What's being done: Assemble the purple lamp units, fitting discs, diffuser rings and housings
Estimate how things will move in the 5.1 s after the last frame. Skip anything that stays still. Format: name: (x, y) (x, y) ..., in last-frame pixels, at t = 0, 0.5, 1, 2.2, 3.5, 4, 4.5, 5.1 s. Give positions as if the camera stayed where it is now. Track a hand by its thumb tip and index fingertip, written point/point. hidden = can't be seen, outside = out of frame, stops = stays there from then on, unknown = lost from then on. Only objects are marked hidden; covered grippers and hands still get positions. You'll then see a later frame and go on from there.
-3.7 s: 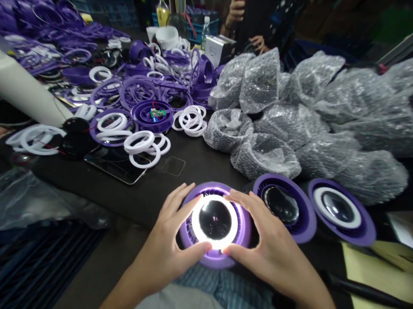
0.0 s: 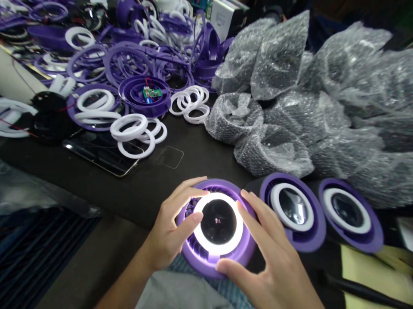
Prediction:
purple lamp unit: (217, 227) (216, 228) (215, 227) (215, 224) (211, 217) stops
white diffuser ring: (218, 223) (219, 220) (219, 218) (219, 228) (209, 204) (125, 123) (123, 130) (123, 130)
white diffuser ring: hidden hidden hidden hidden hidden hidden (195, 92) (217, 222)
left hand: (201, 210)/(210, 197) (199, 211)/(207, 184) (201, 214)/(205, 183) (205, 218)/(206, 187) (193, 211)/(187, 172) (140, 126)/(126, 86) (190, 103)/(189, 104) (216, 207)/(228, 205)
right hand: (223, 252)/(236, 205) (232, 229)/(235, 197) (230, 225)/(229, 182) (230, 224)/(230, 184) unknown

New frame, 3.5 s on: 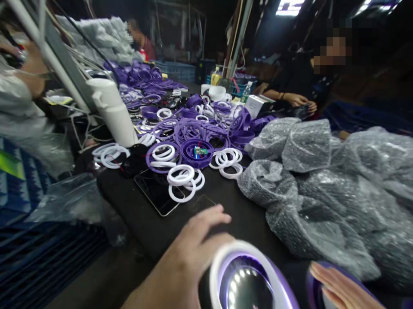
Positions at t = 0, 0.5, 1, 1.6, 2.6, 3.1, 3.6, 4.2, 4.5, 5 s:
purple lamp unit: (252, 288) (252, 288) (252, 288) (252, 288) outside outside outside outside outside outside
white diffuser ring: (244, 279) (179, 173) (176, 178) stops
white diffuser ring: hidden hidden (232, 156) (264, 308) outside outside outside outside outside outside
left hand: (230, 283)/(229, 234) (192, 179)/(189, 151) (227, 164)/(225, 163) (263, 287)/(273, 290) outside/(248, 269) outside/(249, 270) outside/(249, 271) outside/(250, 269) outside/(246, 267) outside/(246, 263)

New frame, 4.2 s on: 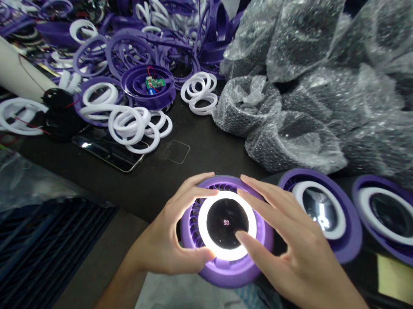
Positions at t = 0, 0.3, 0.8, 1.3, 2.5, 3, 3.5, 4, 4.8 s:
purple lamp unit: (226, 230) (227, 231) (227, 238) hidden (230, 270) (229, 250) (217, 297) outside outside
white diffuser ring: (227, 225) (228, 225) (231, 227) outside (236, 228) (228, 228) (216, 266) (211, 291) (210, 286)
left hand: (218, 255)/(220, 195) (218, 251)/(217, 193) (218, 255)/(217, 190) outside (193, 214)/(199, 189) (222, 200)/(232, 199) (215, 230)/(216, 232) (205, 252)/(212, 259) (201, 277)/(192, 229)

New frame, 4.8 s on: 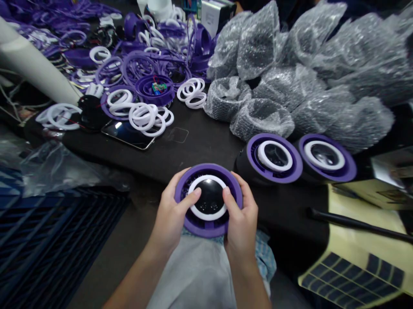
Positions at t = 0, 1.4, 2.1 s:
purple lamp unit: (208, 200) (216, 193) (217, 187)
white diffuser ring: (208, 197) (217, 194) (219, 184)
left hand: (202, 185)/(195, 169) (206, 189)/(187, 164) (205, 197)/(201, 161)
right hand: (225, 185)/(230, 174) (219, 192)/(241, 169) (220, 206)/(219, 150)

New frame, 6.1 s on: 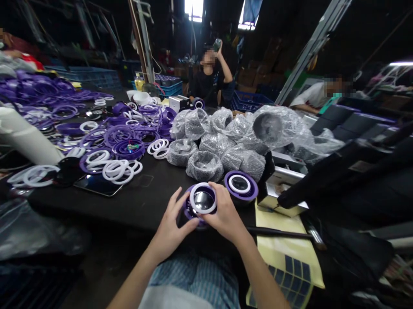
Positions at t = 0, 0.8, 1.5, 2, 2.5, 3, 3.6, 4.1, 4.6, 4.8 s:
purple lamp unit: (199, 207) (202, 204) (202, 204) (202, 204) (203, 213) (199, 231) stops
white diffuser ring: (203, 198) (183, 272) (189, 270) (199, 224) (204, 206) (200, 227) (199, 229) stops
right hand: (201, 213)/(206, 185) (193, 278)/(195, 251) (204, 266)/(201, 248) (194, 246)/(212, 209) (199, 216)/(216, 194) (196, 237)/(216, 208) (195, 246)/(201, 211) (210, 212)/(207, 207) (210, 219)/(218, 212) (211, 220)/(219, 212)

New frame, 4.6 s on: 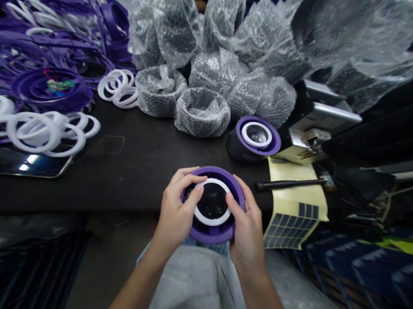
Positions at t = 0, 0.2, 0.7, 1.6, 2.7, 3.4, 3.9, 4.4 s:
purple lamp unit: (212, 205) (211, 205) (210, 205) (211, 206) (212, 204) (209, 200) (218, 222) (221, 218)
white diffuser ring: (212, 202) (211, 202) (211, 204) (212, 204) (212, 201) (210, 200) (220, 224) (223, 219)
left hand: (202, 183)/(209, 181) (203, 185)/(190, 161) (203, 188)/(198, 176) (206, 210)/(185, 184) (205, 234)/(177, 201) (209, 237)/(178, 200) (212, 223)/(194, 185) (216, 237)/(196, 190)
right hand: (228, 190)/(233, 176) (229, 191)/(235, 177) (227, 195)/(237, 178) (219, 211)/(240, 187) (217, 217)/(222, 167) (199, 214)/(213, 172) (228, 234)/(251, 188) (224, 239)/(252, 201)

